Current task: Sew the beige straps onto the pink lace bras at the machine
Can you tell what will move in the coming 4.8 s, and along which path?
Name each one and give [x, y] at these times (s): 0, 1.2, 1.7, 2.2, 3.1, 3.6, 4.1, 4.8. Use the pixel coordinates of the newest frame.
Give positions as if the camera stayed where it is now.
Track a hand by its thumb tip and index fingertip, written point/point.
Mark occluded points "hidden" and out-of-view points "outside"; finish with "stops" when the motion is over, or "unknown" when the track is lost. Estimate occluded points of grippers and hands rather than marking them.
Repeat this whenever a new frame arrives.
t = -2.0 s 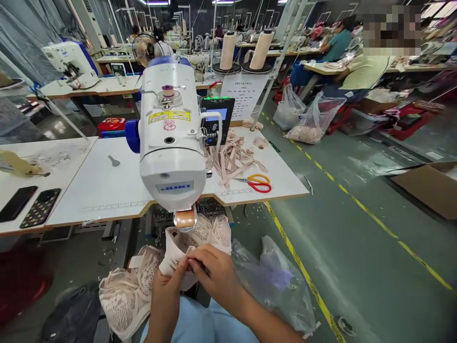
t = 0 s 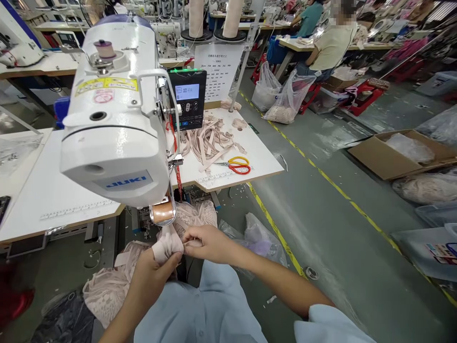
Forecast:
pink lace bra: [169, 245] [150, 238] [149, 226] [150, 226] [151, 228] [160, 227] [173, 224] [165, 221]
right hand: [187, 252]/[185, 247] [171, 222]/[172, 224] [169, 212]/[176, 212] [170, 207]/[169, 211] [167, 190]/[165, 184] unknown

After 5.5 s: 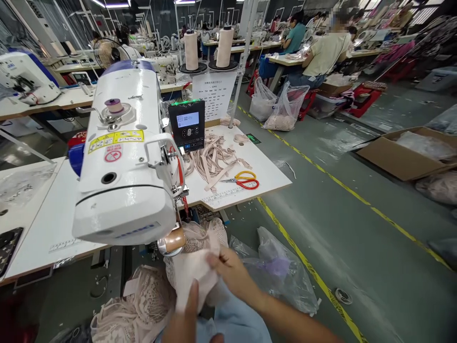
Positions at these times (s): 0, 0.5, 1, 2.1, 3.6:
pink lace bra: [193, 272] [185, 288] [175, 282] [182, 273] [167, 296]
red and yellow scissors: [243, 180] [243, 180] [243, 180] [239, 180] [196, 301]
left hand: [204, 311]/[194, 277] [179, 274]/[186, 295] [178, 277]/[185, 291] [175, 276]/[175, 279] [165, 277]/[171, 288]
right hand: [204, 253]/[198, 261] [187, 278]/[185, 277] [181, 276]/[178, 270] [245, 177]/[239, 172] [210, 311]/[195, 286]

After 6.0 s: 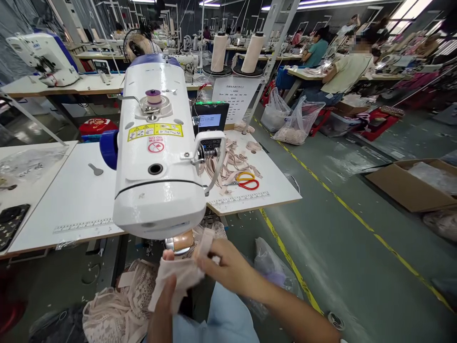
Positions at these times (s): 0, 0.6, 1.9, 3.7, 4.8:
pink lace bra: [179, 276] [169, 260] [179, 253] [198, 270] [203, 286]
left hand: [178, 295]/[171, 257] [183, 268]/[183, 243] [180, 265]/[177, 241] [220, 310]/[208, 272] [193, 310]/[202, 316]
right hand: [196, 261]/[198, 269] [188, 215]/[187, 215] [184, 212]/[182, 212] [213, 259]/[210, 266] [216, 300]/[217, 304]

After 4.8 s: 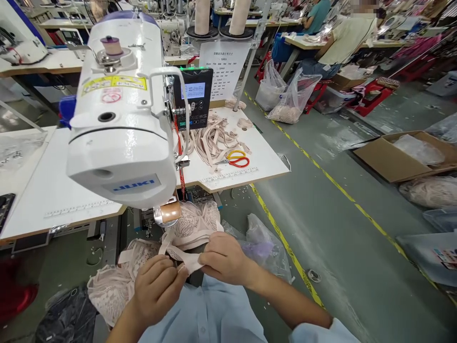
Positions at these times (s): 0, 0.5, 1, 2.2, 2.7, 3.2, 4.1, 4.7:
pink lace bra: [189, 250] [197, 233] [203, 223] [196, 282] [198, 264] [199, 248] [185, 262] [194, 263]
beige strap: hidden hidden hidden hidden [212, 144] [218, 155] [213, 194] [210, 225]

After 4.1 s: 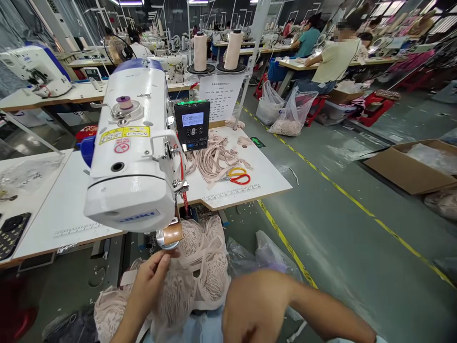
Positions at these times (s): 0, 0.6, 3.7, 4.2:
pink lace bra: [187, 288] [196, 290] [185, 259] [181, 261]
beige strap: [214, 216] [211, 249] [180, 228] [177, 230]
left hand: [172, 256]/[179, 251] [188, 275]/[198, 300] [170, 244]/[175, 237] [159, 249]/[162, 243]
right hand: outside [239, 209]/[230, 220] [173, 210]/[178, 213] [171, 209]/[170, 208]

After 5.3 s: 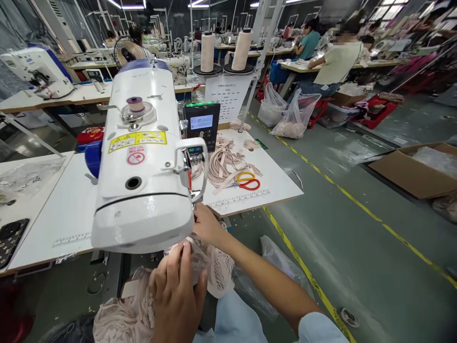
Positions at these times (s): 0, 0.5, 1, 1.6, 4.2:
pink lace bra: [199, 265] [201, 263] [202, 263] [190, 270] [221, 277]
left hand: [197, 269]/[189, 246] [193, 266]/[187, 243] [191, 265]/[188, 243] [160, 254]/[165, 253] unknown

